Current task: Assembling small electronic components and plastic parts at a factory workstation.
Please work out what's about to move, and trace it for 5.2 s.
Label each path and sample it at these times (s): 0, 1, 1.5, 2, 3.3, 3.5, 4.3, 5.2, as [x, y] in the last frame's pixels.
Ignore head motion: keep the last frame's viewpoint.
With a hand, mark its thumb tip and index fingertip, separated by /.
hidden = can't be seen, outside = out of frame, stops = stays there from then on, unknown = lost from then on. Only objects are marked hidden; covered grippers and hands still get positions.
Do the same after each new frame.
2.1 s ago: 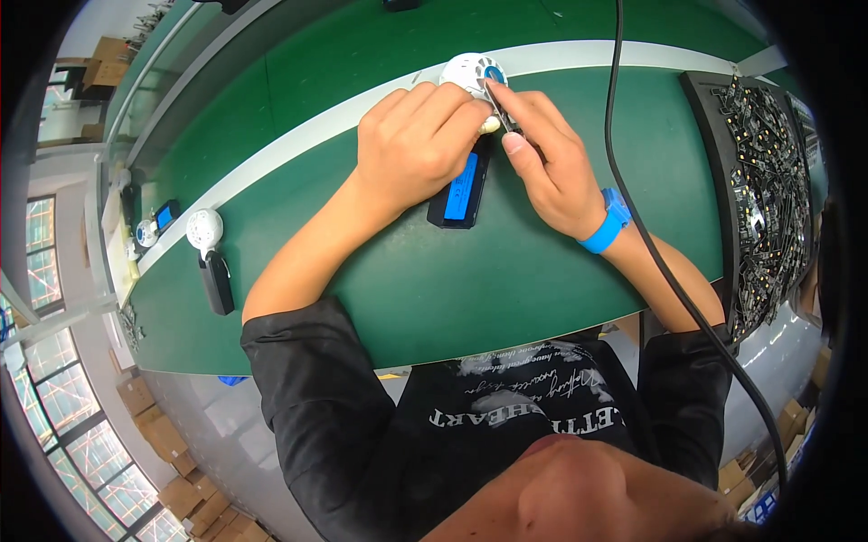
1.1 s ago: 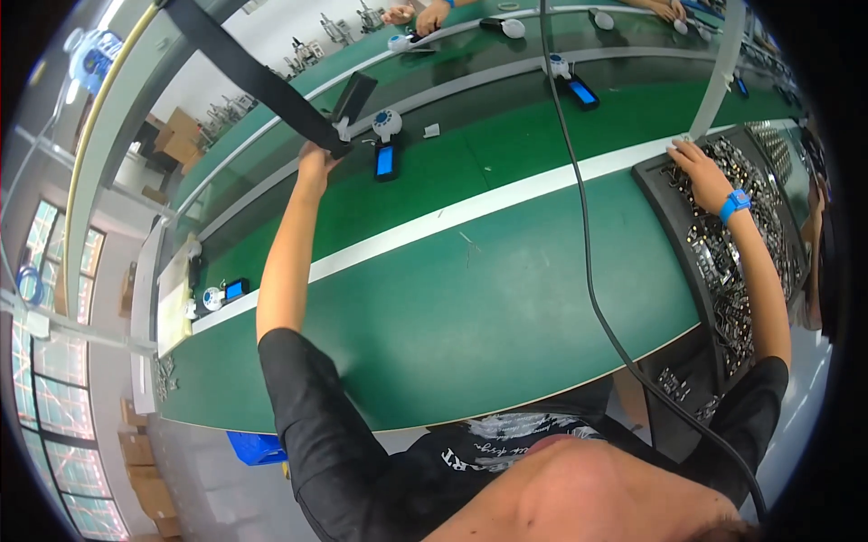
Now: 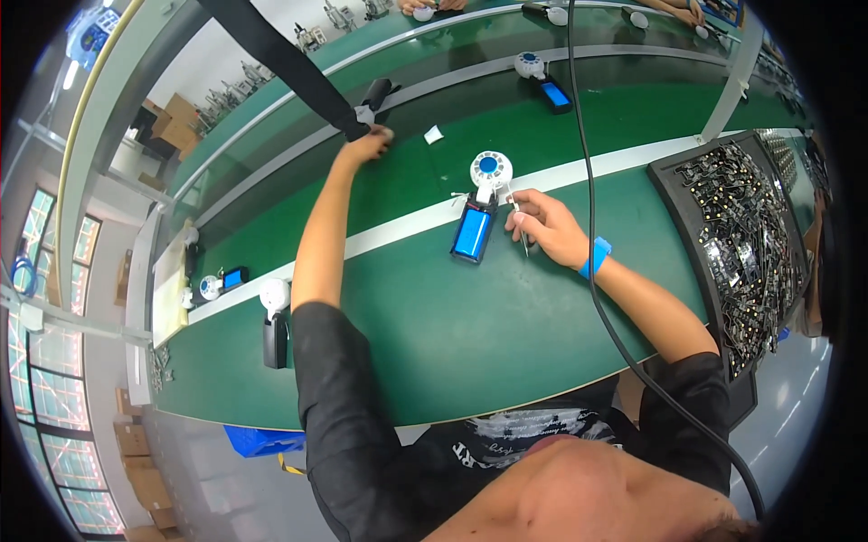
handheld fan with white head and black handle: [481, 206] [479, 251] [475, 244] [477, 254] [480, 257] [479, 256] [478, 264] [386, 59]
handheld fan with white head and black handle: [542, 80] [542, 80] [542, 80] [542, 80] [542, 80] [542, 80] [542, 80] [304, 165]
small black circuit board: [519, 224] [500, 253] [498, 238] [492, 238] [491, 244] [491, 245] [495, 258] hidden
left hand: [392, 135]/[390, 135] [468, 245]/[476, 231] [469, 247]/[477, 236] [471, 245]/[471, 236] [469, 247]/[474, 232] [472, 248]/[477, 229] [478, 263]/[477, 249] [330, 174]/[302, 167]
right hand: [512, 221]/[503, 204] [501, 255]/[487, 237] [499, 239]/[485, 222] [501, 248]/[485, 224] [503, 257]/[481, 226] [501, 259]/[480, 228] [500, 262]/[476, 238] [686, 183]/[671, 159]

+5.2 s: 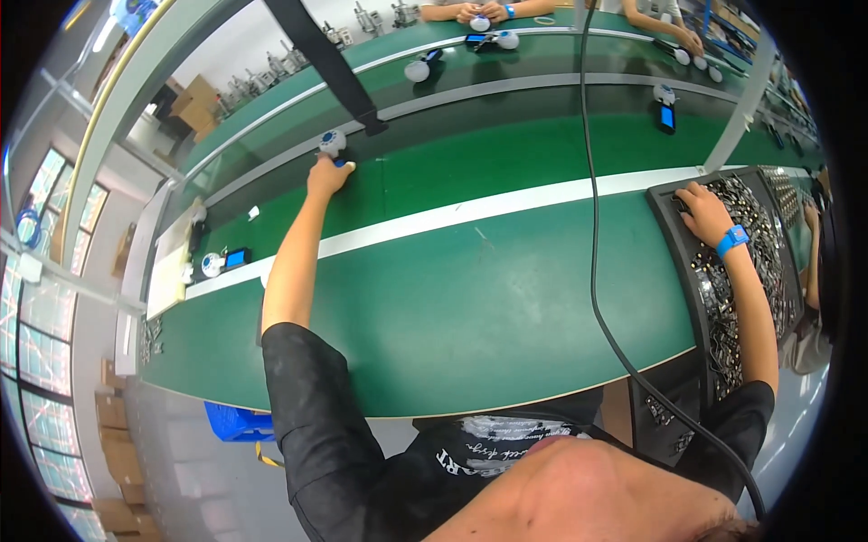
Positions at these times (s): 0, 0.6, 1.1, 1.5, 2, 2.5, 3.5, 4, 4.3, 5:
handheld fan with white head and black handle: [332, 152] [504, 218] [526, 232] [521, 236] [511, 247] [511, 252] [511, 266] [491, 266] [476, 270] [419, 66]
handheld fan with white head and black handle: [665, 108] [665, 108] [665, 108] [665, 108] [665, 108] [665, 108] [665, 108] [665, 108] [665, 108] [486, 123]
small black circuit board: hidden hidden [565, 230] [545, 222] [542, 223] [528, 230] [519, 237] [519, 254] [527, 269] hidden
left hand: [354, 166]/[327, 156] [487, 235]/[479, 221] [514, 219]/[522, 213] [506, 227]/[514, 216] [494, 237]/[502, 226] [499, 238]/[506, 231] [504, 239]/[504, 235] [505, 254]/[506, 245] [505, 241]/[506, 227] [487, 114]/[477, 112]
right hand: [692, 217]/[680, 193] [555, 237]/[543, 209] [566, 250]/[555, 208] [548, 217]/[539, 195] [549, 225]/[536, 203] [538, 241]/[523, 214] [532, 248]/[513, 225] [528, 257]/[512, 246] [529, 271]/[505, 247] [700, 250]/[691, 206]

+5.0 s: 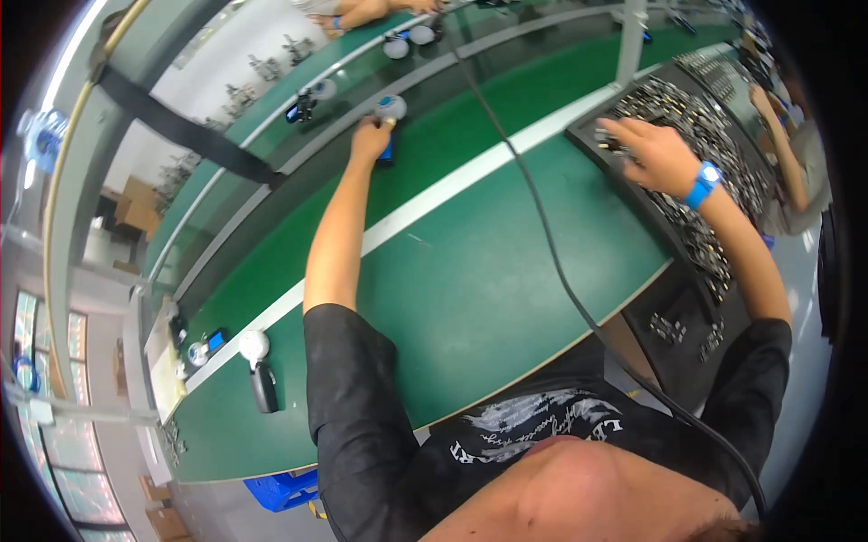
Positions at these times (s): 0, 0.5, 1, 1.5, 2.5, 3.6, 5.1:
handheld fan with white head and black handle: [387, 130] [424, 207] [414, 251] [408, 256] [395, 263] [386, 283] [193, 214]
small black circuit board: [613, 146] [554, 236] [497, 210] [481, 186] [437, 229] [445, 253] hidden
left hand: [387, 120]/[378, 121] [415, 195]/[418, 190] [427, 235]/[432, 229] [424, 233]/[432, 218] [418, 235]/[413, 231] [439, 238]/[432, 224] [192, 359]/[191, 379]
right hand: [635, 164]/[608, 125] [577, 246]/[563, 221] [507, 228]/[480, 197] [492, 209]/[470, 181] [453, 244]/[427, 214] [466, 257]/[435, 241] [501, 238]/[485, 222]

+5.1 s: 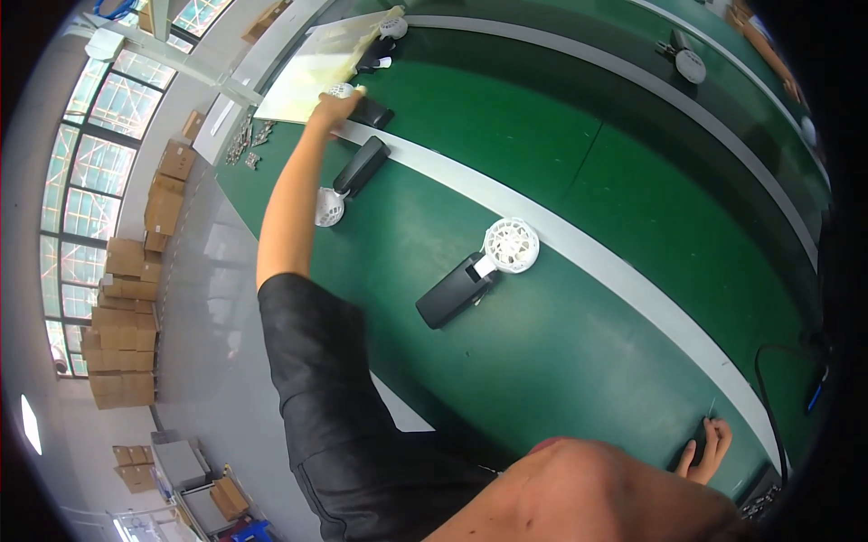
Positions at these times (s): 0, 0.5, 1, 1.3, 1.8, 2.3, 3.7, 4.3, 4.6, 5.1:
handheld fan with white head and black handle: [358, 106] [318, 124] stops
handheld fan with white head and black handle: [384, 41] [384, 41] [389, 46] [394, 49] [404, 204] hidden [425, 225] stops
small black circuit board: hidden hidden hidden hidden hidden hidden [698, 489] [725, 406] [714, 420] [711, 417]
handheld fan with white head and black handle: hidden hidden hidden hidden hidden hidden [678, 341] [668, 347] [659, 352] [658, 345]
left hand: [362, 93]/[336, 106] [331, 123]/[326, 91] [394, 57]/[372, 54] [389, 62]/[390, 82] [367, 228]/[357, 202] [734, 251]/[723, 230] [718, 381]/[724, 379] [707, 402]/[718, 401] [705, 404]/[711, 409] [705, 404]/[709, 405]
right hand: [695, 447]/[708, 423] [701, 446]/[713, 424] [700, 448]/[712, 432] [697, 447]/[711, 431] [686, 431]/[703, 411] unknown

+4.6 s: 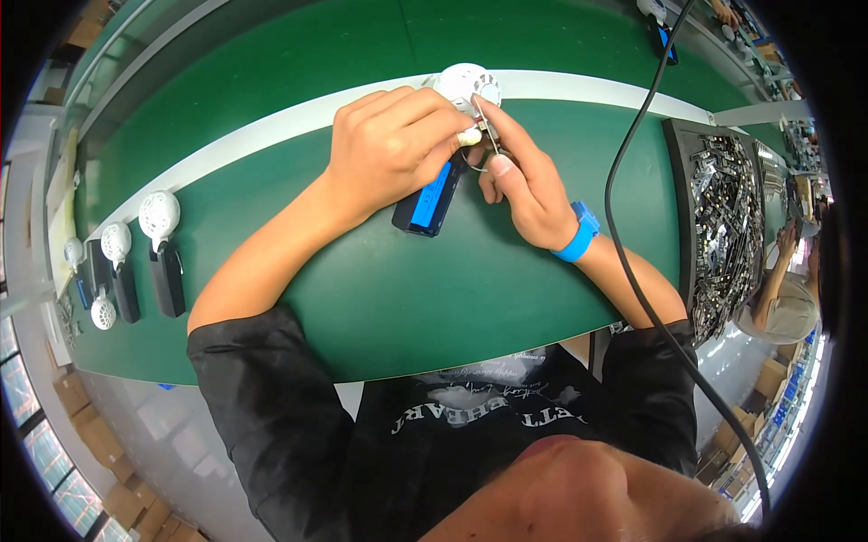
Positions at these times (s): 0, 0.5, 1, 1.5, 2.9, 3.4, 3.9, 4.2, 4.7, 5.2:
small black circuit board: [488, 133] [481, 135] [368, 53] hidden hidden hidden hidden hidden hidden hidden
small black circuit board: hidden hidden hidden hidden [531, 113] [534, 121] [532, 120] [521, 119] [477, 61] hidden
handheld fan with white head and black handle: [445, 152] [450, 146] [361, 67] outside hidden hidden hidden hidden hidden hidden
handheld fan with white head and black handle: [659, 31] [659, 31] [659, 31] [659, 31] [477, 144] [480, 143] [480, 142] [479, 141] [430, 69] hidden
left hand: [449, 132]/[457, 128] [442, 132]/[443, 126] [339, 38]/[324, 46] outside [497, 117]/[505, 107] [502, 125]/[508, 118] [507, 126]/[510, 117] [492, 128]/[491, 124] [455, 24]/[444, 20] [148, 208]/[131, 200]
right hand: [499, 155]/[478, 100] [498, 153]/[477, 98] [587, 169]/[569, 133] [691, 177]/[692, 148] [542, 129]/[531, 79] [544, 144]/[532, 89] [543, 149]/[532, 94] [539, 149]/[524, 97] [642, 160]/[625, 118] [692, 162]/[701, 146]

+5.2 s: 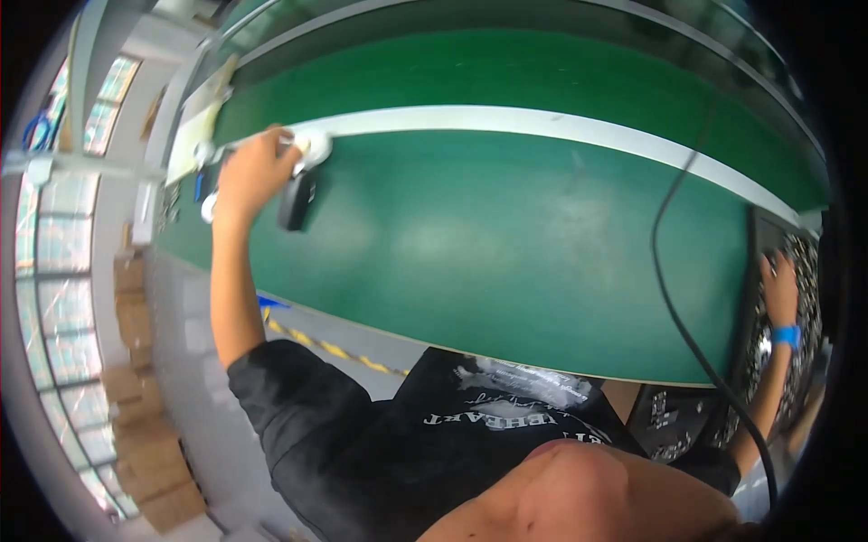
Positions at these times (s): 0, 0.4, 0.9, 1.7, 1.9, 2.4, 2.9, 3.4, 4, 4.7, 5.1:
handheld fan with white head and black handle: [302, 176] [299, 176] [508, 169] [541, 185] [540, 198] [556, 204] [564, 207] [562, 207] [557, 230] hidden hidden
handheld fan with white head and black handle: [247, 179] [247, 179] [247, 179] [247, 179] [247, 179] [247, 179] [247, 179] [247, 179] [247, 179] [247, 179] [277, 174]
small black circuit board: hidden hidden [619, 203] [567, 180] [563, 181] [569, 190] [565, 194] [563, 196] [568, 217] hidden hidden
left hand: [302, 148]/[286, 137] [323, 191]/[293, 165] [492, 161]/[500, 144] [490, 183]/[514, 185] [490, 202]/[508, 202] [535, 195]/[546, 185] [535, 182]/[551, 180] [536, 189]/[550, 186] [554, 193]/[567, 185] outside [277, 184]/[260, 163]
right hand: [766, 263]/[778, 249] [778, 270]/[786, 256] [621, 210]/[620, 154] [572, 207]/[567, 155] [570, 209]/[565, 157] [564, 217]/[575, 163] [560, 225]/[570, 171] [559, 224]/[572, 171] [562, 239]/[553, 193] [770, 323]/[778, 289] [797, 293]/[799, 273]

